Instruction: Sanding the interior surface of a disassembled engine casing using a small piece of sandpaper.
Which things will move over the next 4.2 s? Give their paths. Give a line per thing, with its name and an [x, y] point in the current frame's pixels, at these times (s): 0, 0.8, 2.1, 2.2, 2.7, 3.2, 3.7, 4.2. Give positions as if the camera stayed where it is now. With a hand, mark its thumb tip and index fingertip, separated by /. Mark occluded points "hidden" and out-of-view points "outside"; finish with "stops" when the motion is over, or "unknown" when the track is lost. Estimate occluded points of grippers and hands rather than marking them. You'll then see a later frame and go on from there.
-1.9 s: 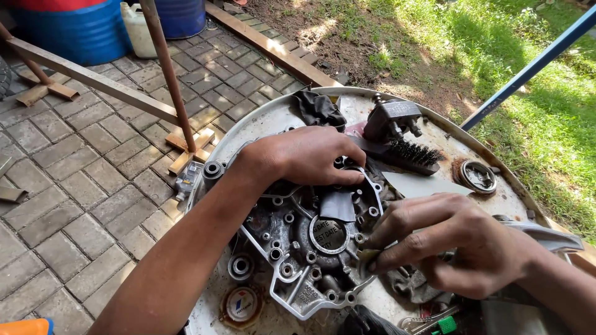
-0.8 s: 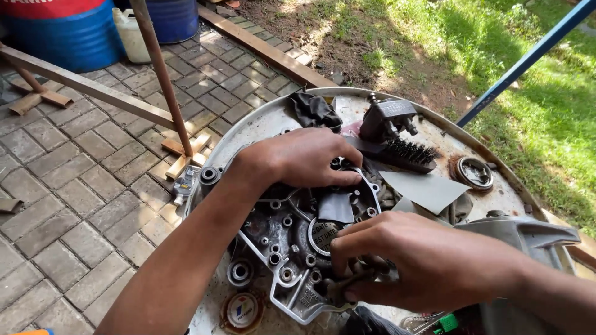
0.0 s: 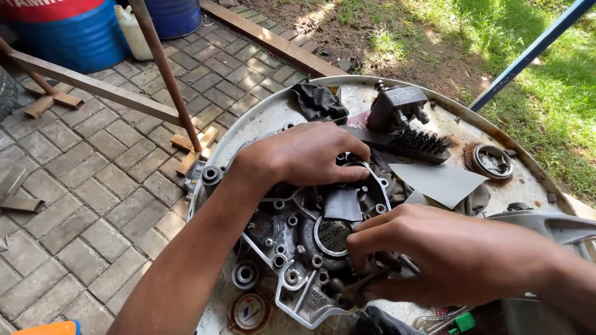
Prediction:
right hand: [356, 297]/[373, 282] [354, 290]/[367, 280] [367, 322]/[380, 304] outside/[421, 322] [375, 328]/[387, 307] [374, 330]/[375, 311] [376, 322]/[385, 305] [382, 311]/[368, 289]

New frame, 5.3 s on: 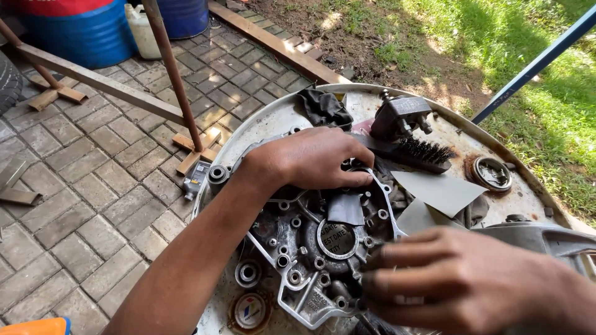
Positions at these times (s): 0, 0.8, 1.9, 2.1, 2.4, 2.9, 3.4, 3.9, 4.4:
right hand: [383, 325]/[386, 306] outside/[401, 332] outside/[385, 321] outside/[409, 326] outside/[405, 333] outside outside outside outside

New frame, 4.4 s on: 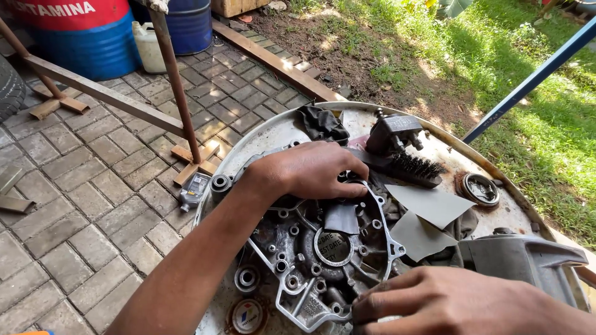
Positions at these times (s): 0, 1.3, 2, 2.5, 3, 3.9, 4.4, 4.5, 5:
right hand: outside outside [385, 288]/[370, 271] [383, 275]/[379, 280] [390, 322]/[391, 312] outside/[407, 332] outside/[407, 334] [385, 308]/[367, 296] [383, 308]/[371, 299]

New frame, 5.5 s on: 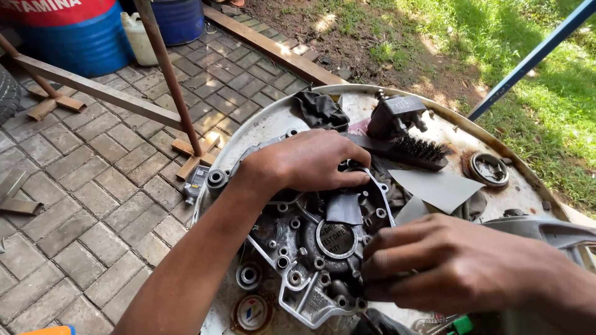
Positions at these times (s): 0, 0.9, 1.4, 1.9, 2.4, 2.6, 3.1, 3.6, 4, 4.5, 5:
small folded piece of dark sandpaper: hidden hidden hidden hidden hidden hidden hidden [364, 290] [372, 297] [382, 306] [375, 304]
right hand: [394, 305]/[365, 296] [412, 244]/[399, 246] outside/[433, 333] outside outside [386, 313]/[373, 304] [389, 310]/[374, 302] [391, 313]/[368, 300] outside [398, 332]/[384, 322] [391, 322]/[373, 318]

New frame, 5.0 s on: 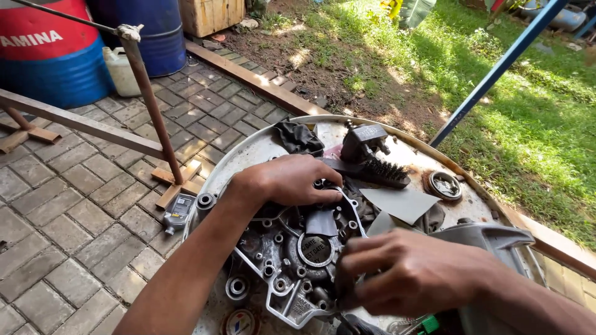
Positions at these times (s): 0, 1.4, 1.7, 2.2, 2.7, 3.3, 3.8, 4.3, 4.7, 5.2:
small folded piece of dark sandpaper: [342, 293] [344, 298] [345, 290] hidden hidden hidden hidden hidden hidden [400, 220]
left hand: [342, 200]/[343, 187] [381, 187]/[344, 201] [374, 196]/[330, 202] [371, 196]/[331, 207] stops
right hand: [353, 305]/[342, 307] [348, 321]/[349, 311] [363, 312]/[354, 308] [364, 296]/[347, 292] [363, 319]/[348, 310] [366, 294]/[358, 290] [363, 298]/[338, 294] [365, 299]/[344, 298] [369, 327]/[342, 317] [408, 242]/[400, 234]

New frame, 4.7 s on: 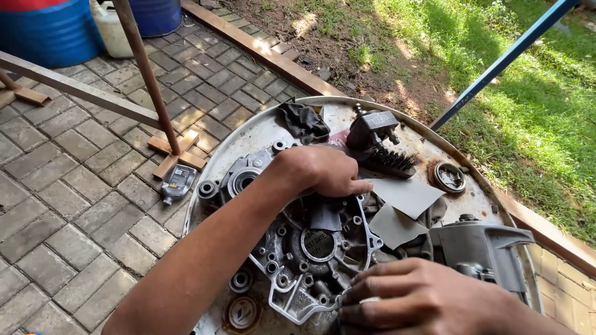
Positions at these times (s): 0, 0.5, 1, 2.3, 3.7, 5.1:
small folded piece of dark sandpaper: hidden [413, 227] [396, 203] [345, 286] [329, 291] [360, 290]
left hand: [376, 187]/[335, 197] [376, 187]/[338, 194] [378, 189]/[337, 197] [376, 188]/[342, 189] [375, 188]/[338, 194] [386, 213]/[338, 191]
right hand: outside/[347, 319] [419, 251]/[411, 241] [458, 237]/[404, 204] [343, 295]/[352, 298] [331, 300]/[339, 291] [384, 332]/[351, 286]

